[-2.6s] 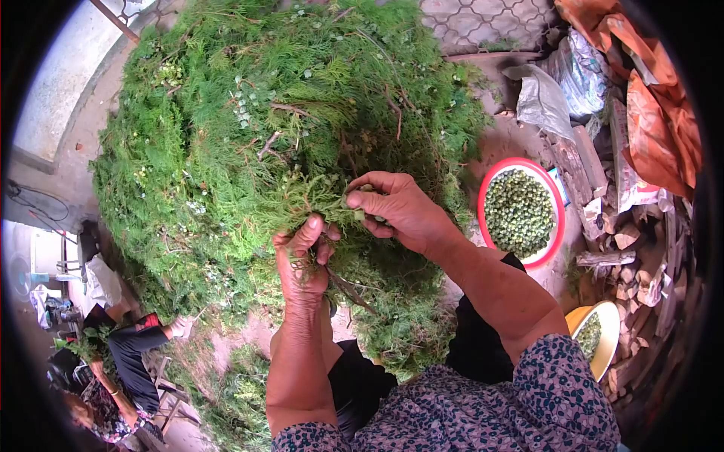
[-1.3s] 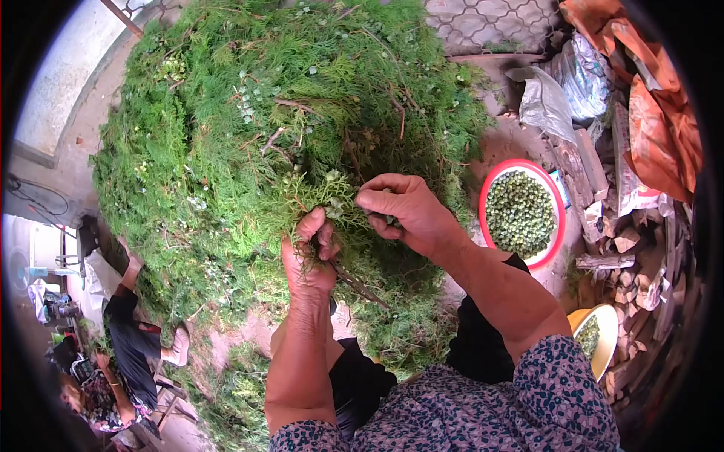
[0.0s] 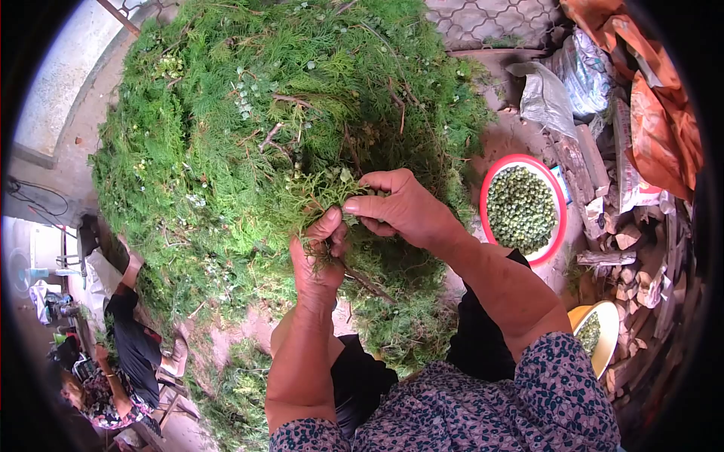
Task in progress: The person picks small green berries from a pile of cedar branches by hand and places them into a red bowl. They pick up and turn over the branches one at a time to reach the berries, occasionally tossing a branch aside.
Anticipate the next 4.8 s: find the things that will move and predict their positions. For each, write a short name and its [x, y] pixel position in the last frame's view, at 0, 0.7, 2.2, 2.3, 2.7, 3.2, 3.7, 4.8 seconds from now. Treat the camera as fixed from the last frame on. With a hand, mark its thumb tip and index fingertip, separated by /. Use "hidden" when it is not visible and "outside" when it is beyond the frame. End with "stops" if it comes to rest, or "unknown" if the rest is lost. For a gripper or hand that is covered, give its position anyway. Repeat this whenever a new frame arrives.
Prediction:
cedar branch with green berries: [320, 210] [313, 208] [340, 214] [341, 212] [351, 214] stops
left hand: [334, 208]/[327, 208] [319, 201]/[321, 210] [338, 204]/[333, 206] [347, 205]/[337, 204] [375, 214]/[372, 205] [377, 230]/[365, 187] [372, 233]/[377, 224] [363, 215]/[337, 185]
right hand: [351, 207]/[353, 208] [348, 212]/[346, 206] [552, 167]/[551, 167] [535, 144]/[530, 143] [391, 191]/[383, 188] [390, 195]/[386, 196] [378, 204]/[372, 188] [391, 189]/[390, 185]

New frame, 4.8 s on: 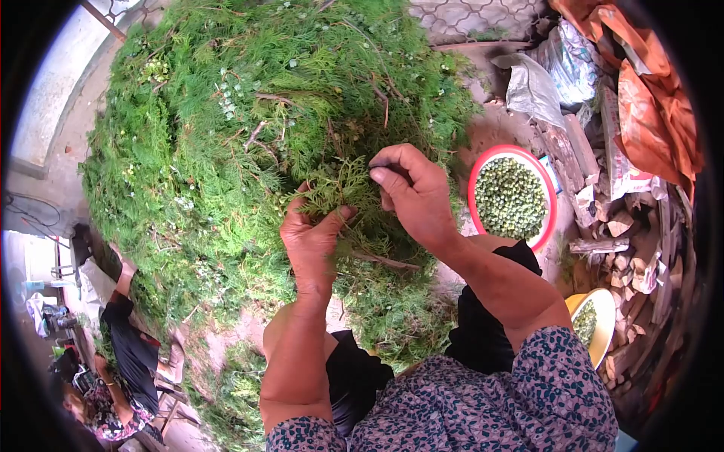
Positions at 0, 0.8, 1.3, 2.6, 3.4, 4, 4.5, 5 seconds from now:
cedar branch with green berries: [337, 203] [341, 210] [338, 205] [328, 217] [332, 226] [341, 200] [336, 212] [339, 218]
left hand: [348, 208]/[320, 179] [342, 209]/[339, 203] [325, 197]/[321, 192] [303, 200]/[303, 196] [291, 200]/[283, 185] [306, 247]/[298, 218] [341, 225]/[338, 219] [349, 234]/[345, 217]
right hand: [374, 180]/[373, 176] [354, 202]/[352, 192] [380, 163]/[375, 152] [526, 164]/[523, 158] [382, 250]/[374, 239] [392, 225]/[381, 224] [368, 245]/[351, 214] [356, 218]/[355, 215]

